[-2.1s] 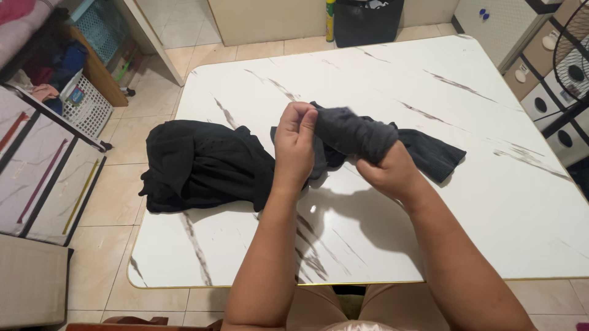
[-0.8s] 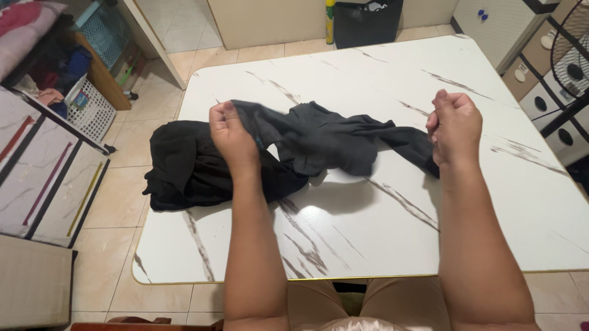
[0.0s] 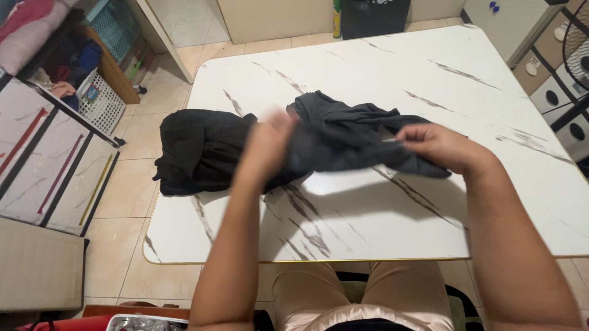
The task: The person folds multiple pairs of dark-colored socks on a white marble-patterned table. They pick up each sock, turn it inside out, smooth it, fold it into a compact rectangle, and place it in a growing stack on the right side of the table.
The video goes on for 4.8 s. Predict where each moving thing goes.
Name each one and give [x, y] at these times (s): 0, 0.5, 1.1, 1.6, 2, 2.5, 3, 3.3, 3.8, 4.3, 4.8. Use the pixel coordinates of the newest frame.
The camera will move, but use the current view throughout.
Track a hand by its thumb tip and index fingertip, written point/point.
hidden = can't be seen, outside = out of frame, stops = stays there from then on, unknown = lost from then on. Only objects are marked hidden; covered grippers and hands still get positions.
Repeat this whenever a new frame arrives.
dark gray sock with teal logo: [364, 154] [367, 131] [378, 141] [379, 117] [379, 146] [385, 115] [359, 105] [376, 88] [378, 111] [395, 112] [370, 157]
left hand: [293, 116]/[290, 130] [312, 117]/[305, 120] [320, 130]/[314, 132] [296, 114]/[301, 120] [324, 125]/[329, 124] [349, 77]/[354, 82] [348, 37]/[342, 43] [360, 61]/[360, 73] [380, 102]/[385, 94] [346, 124]/[346, 131] [315, 149]/[296, 154]
right hand: [399, 145]/[396, 149] [401, 116]/[415, 119] [420, 117]/[425, 119] [446, 77]/[449, 85] [419, 128]/[436, 120] [390, 70]/[394, 70] [394, 62]/[388, 57] [400, 48]/[393, 52] [409, 51]/[392, 56] [457, 80]/[470, 51] [412, 144]/[409, 137]

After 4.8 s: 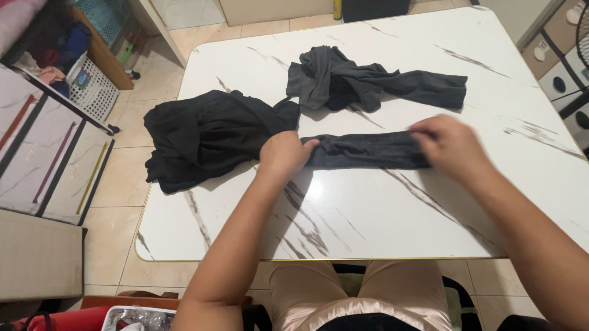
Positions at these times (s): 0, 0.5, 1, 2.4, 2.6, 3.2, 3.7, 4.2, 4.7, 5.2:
dark gray sock with teal logo: [341, 76] [341, 76] [341, 76] [341, 76] [341, 76] [341, 76] [341, 76] [341, 76] [341, 76] [406, 22]
long gray sock: [403, 85] [403, 85] [403, 85] [403, 85] [403, 85] [403, 85] [403, 85] [403, 85] [415, 79] [429, 50]
short gray sock: [305, 81] [305, 81] [305, 81] [305, 81] [305, 81] [305, 81] [305, 81] [305, 81] [298, 51] [290, 64]
short black sock: [341, 94] [341, 94] [341, 94] [341, 94] [341, 94] [341, 94] [341, 94] [341, 94] [341, 94] [370, 44]
left hand: [315, 142]/[295, 147] [316, 139]/[297, 138] [315, 129]/[307, 130] [341, 149]/[337, 148] [330, 146]/[333, 136] [346, 156]/[341, 128] [370, 152]/[370, 124] [372, 163]/[371, 130] [277, 29]/[275, 26] [300, 56]/[280, 33]
right hand: [417, 137]/[414, 130] [340, 144]/[342, 138] [357, 128]/[357, 134] [364, 142]/[349, 139] [364, 152]/[352, 144] [411, 121]/[399, 112] [382, 165]/[386, 134] [412, 165]/[417, 131] [356, 106]/[367, 61] [418, 25]/[414, 37]

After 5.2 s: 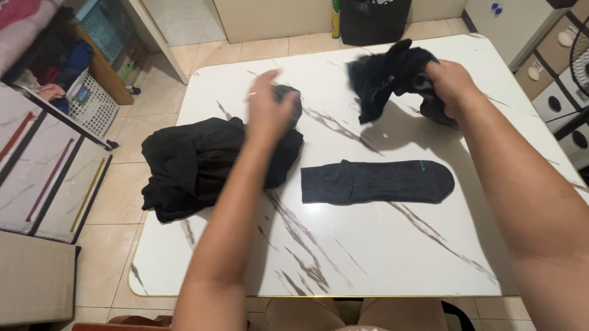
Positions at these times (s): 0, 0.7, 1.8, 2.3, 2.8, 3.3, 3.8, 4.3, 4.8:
dark gray sock with teal logo: [410, 72] [417, 82] [317, 92] [338, 92] [375, 141] [358, 143] [360, 151] [359, 144] [360, 139]
long gray sock: [433, 95] [449, 105] [388, 125] [391, 147] stops
short gray sock: [289, 103] [267, 115] stops
short black sock: [371, 85] [292, 86] [293, 91] stops
left hand: [298, 92]/[279, 68] [342, 110]/[322, 64] [284, 63]/[286, 53] [328, 53]/[340, 42] [367, 138]/[355, 132] [348, 140]/[349, 141] [342, 145]/[337, 138] [346, 153]/[344, 136] [363, 158]/[363, 136]
right hand: [419, 62]/[415, 72] [454, 37]/[444, 59] [406, 119]/[409, 111] [353, 129]/[357, 87] [383, 125]/[375, 118] [365, 147]/[358, 133] [380, 143]/[374, 128] [363, 145]/[367, 146] [375, 136]/[385, 139]

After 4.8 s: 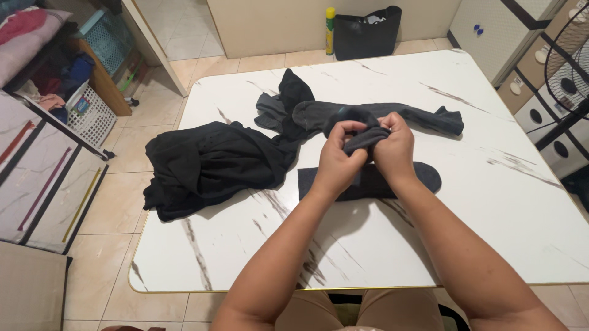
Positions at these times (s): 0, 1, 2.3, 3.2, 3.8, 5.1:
left hand: [362, 150]/[362, 130] [343, 148]/[338, 116] [361, 148]/[367, 148] [315, 114]/[323, 123] [339, 124]/[344, 127] [278, 109]/[284, 103]
right hand: [372, 132]/[380, 134] [358, 144]/[368, 143] [386, 150]/[367, 138] [368, 145]/[357, 132] [367, 153]/[363, 140] [427, 101]/[428, 106]

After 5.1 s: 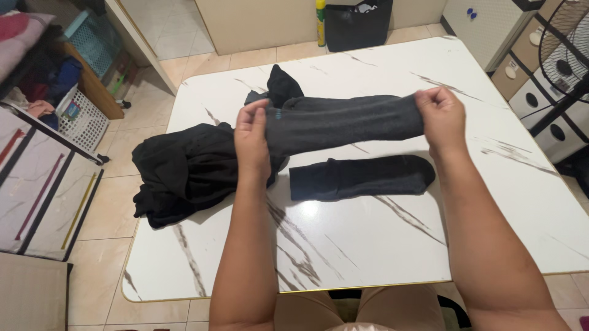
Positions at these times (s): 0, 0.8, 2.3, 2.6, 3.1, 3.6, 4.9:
dark gray sock with teal logo: [345, 124] [347, 135] [348, 143] [363, 126] [340, 122] [346, 162] [350, 139]
left hand: [260, 110]/[266, 103] [309, 116]/[328, 110] [323, 116]/[326, 118] [356, 92]/[351, 92] [296, 48]/[306, 45] [323, 118]/[332, 128] [335, 138]/[337, 139]
right hand: [415, 92]/[417, 97] [375, 114]/[371, 122] [360, 127]/[386, 130] [366, 96]/[387, 93] [356, 137]/[347, 135] [355, 130]/[344, 138] [401, 118]/[353, 115]

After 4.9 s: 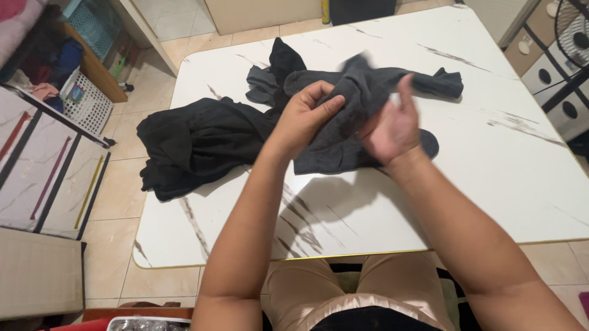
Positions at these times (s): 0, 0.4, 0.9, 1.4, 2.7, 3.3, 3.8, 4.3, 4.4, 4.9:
dark gray sock with teal logo: [354, 158] [354, 158] [354, 158] [354, 158] [354, 158] [354, 158] [354, 158] [377, 160] [381, 160] [419, 147]
dark gray sock with teal logo: [354, 101] [376, 106] [375, 136] [371, 147] [367, 148] [370, 148] [366, 152] [373, 148] [375, 147] [402, 141]
left hand: [340, 99]/[342, 101] [312, 117]/[307, 106] [314, 129]/[312, 115] [312, 140]/[303, 134] [341, 157]/[334, 135] [367, 182]/[355, 143] [310, 148]/[295, 139] [317, 145]/[306, 137] [324, 135]/[313, 119] [372, 136]/[368, 113]
right hand: [405, 78]/[358, 77] [440, 95]/[441, 83] [435, 120]/[439, 117] [427, 134]/[431, 130] [368, 141]/[351, 120] [414, 142]/[439, 127] [374, 142]/[367, 133] [356, 165]/[349, 151] [355, 168]/[348, 149] [364, 170]/[364, 162]

